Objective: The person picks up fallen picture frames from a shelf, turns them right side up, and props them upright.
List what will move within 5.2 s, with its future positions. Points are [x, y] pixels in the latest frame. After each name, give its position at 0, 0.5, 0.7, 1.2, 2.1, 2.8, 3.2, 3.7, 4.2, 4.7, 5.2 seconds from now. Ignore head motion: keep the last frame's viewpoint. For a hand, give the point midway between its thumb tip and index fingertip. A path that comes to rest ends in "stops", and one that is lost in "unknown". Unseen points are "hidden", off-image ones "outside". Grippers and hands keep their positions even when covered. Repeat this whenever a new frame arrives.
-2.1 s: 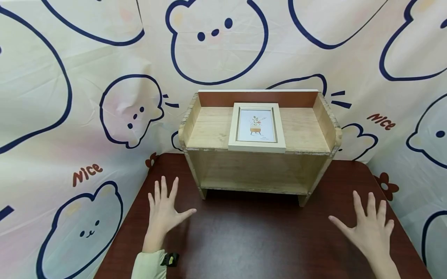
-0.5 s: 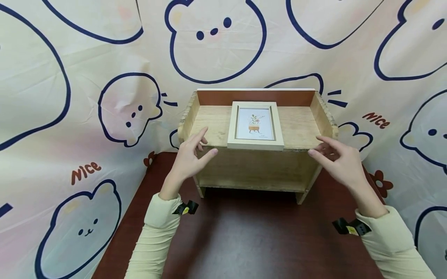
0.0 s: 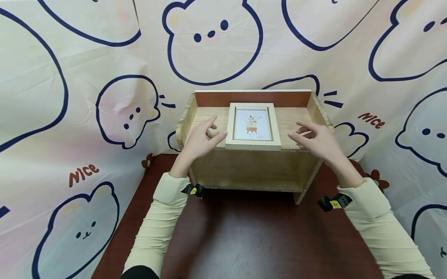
cream picture frame with flower print: [253, 125] [253, 125] [253, 125] [252, 125] [253, 123] [252, 119] [252, 115] [253, 109] [253, 106] [254, 105] [254, 103]
left hand: [218, 123] [223, 115] [226, 116] [230, 125] [230, 125] [227, 118] [226, 114] [226, 109] stops
right hand: [288, 128] [277, 117] [274, 118] [267, 126] [267, 128] [268, 123] [267, 118] [269, 111] stops

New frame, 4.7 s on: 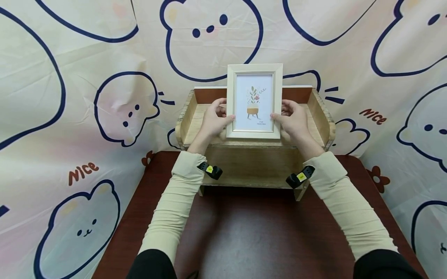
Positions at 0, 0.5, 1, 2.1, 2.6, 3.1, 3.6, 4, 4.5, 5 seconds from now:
left hand: [227, 108] [227, 107] [227, 104] [226, 105] [227, 107] [227, 107] [227, 107] [223, 82] stops
right hand: [271, 108] [271, 106] [272, 104] [273, 102] [276, 89] [282, 67] [279, 64] stops

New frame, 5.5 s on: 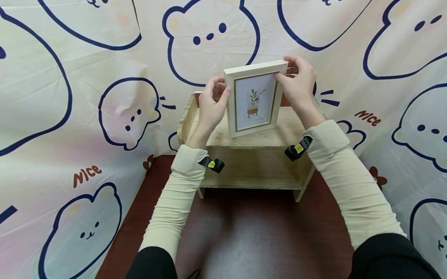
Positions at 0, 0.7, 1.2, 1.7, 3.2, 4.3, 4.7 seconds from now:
left hand: [224, 84] [224, 85] [224, 86] [225, 89] [232, 93] [236, 97] [240, 101]
right hand: [275, 65] [272, 60] [266, 60] [265, 59] [257, 69] [249, 68] [249, 68]

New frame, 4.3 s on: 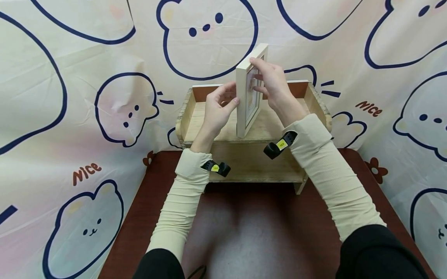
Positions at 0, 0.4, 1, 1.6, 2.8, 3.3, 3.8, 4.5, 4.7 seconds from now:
left hand: [235, 91] [239, 94] [241, 94] [242, 96] [240, 113] [236, 113] [235, 120] [223, 117] [219, 115]
right hand: [247, 60] [247, 59] [246, 60] [249, 53] [244, 58] [244, 58] [243, 58] [239, 58] [238, 58]

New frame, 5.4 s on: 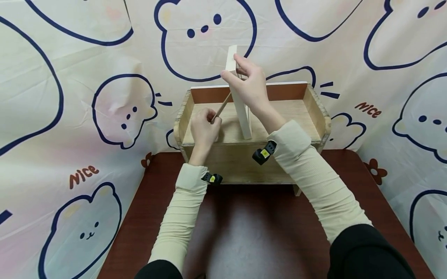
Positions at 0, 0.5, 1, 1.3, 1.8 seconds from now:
cream picture frame with flower print: [240, 95] [233, 96] stops
left hand: [211, 117] [208, 120] [207, 121] [208, 117] [204, 96]
right hand: [224, 62] [211, 66] [206, 68] [214, 56] [219, 47]

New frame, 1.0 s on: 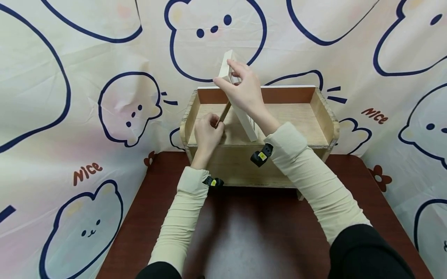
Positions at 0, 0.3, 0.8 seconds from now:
left hand: [215, 122] [216, 118] [213, 97]
right hand: [217, 68] [225, 57] [230, 48]

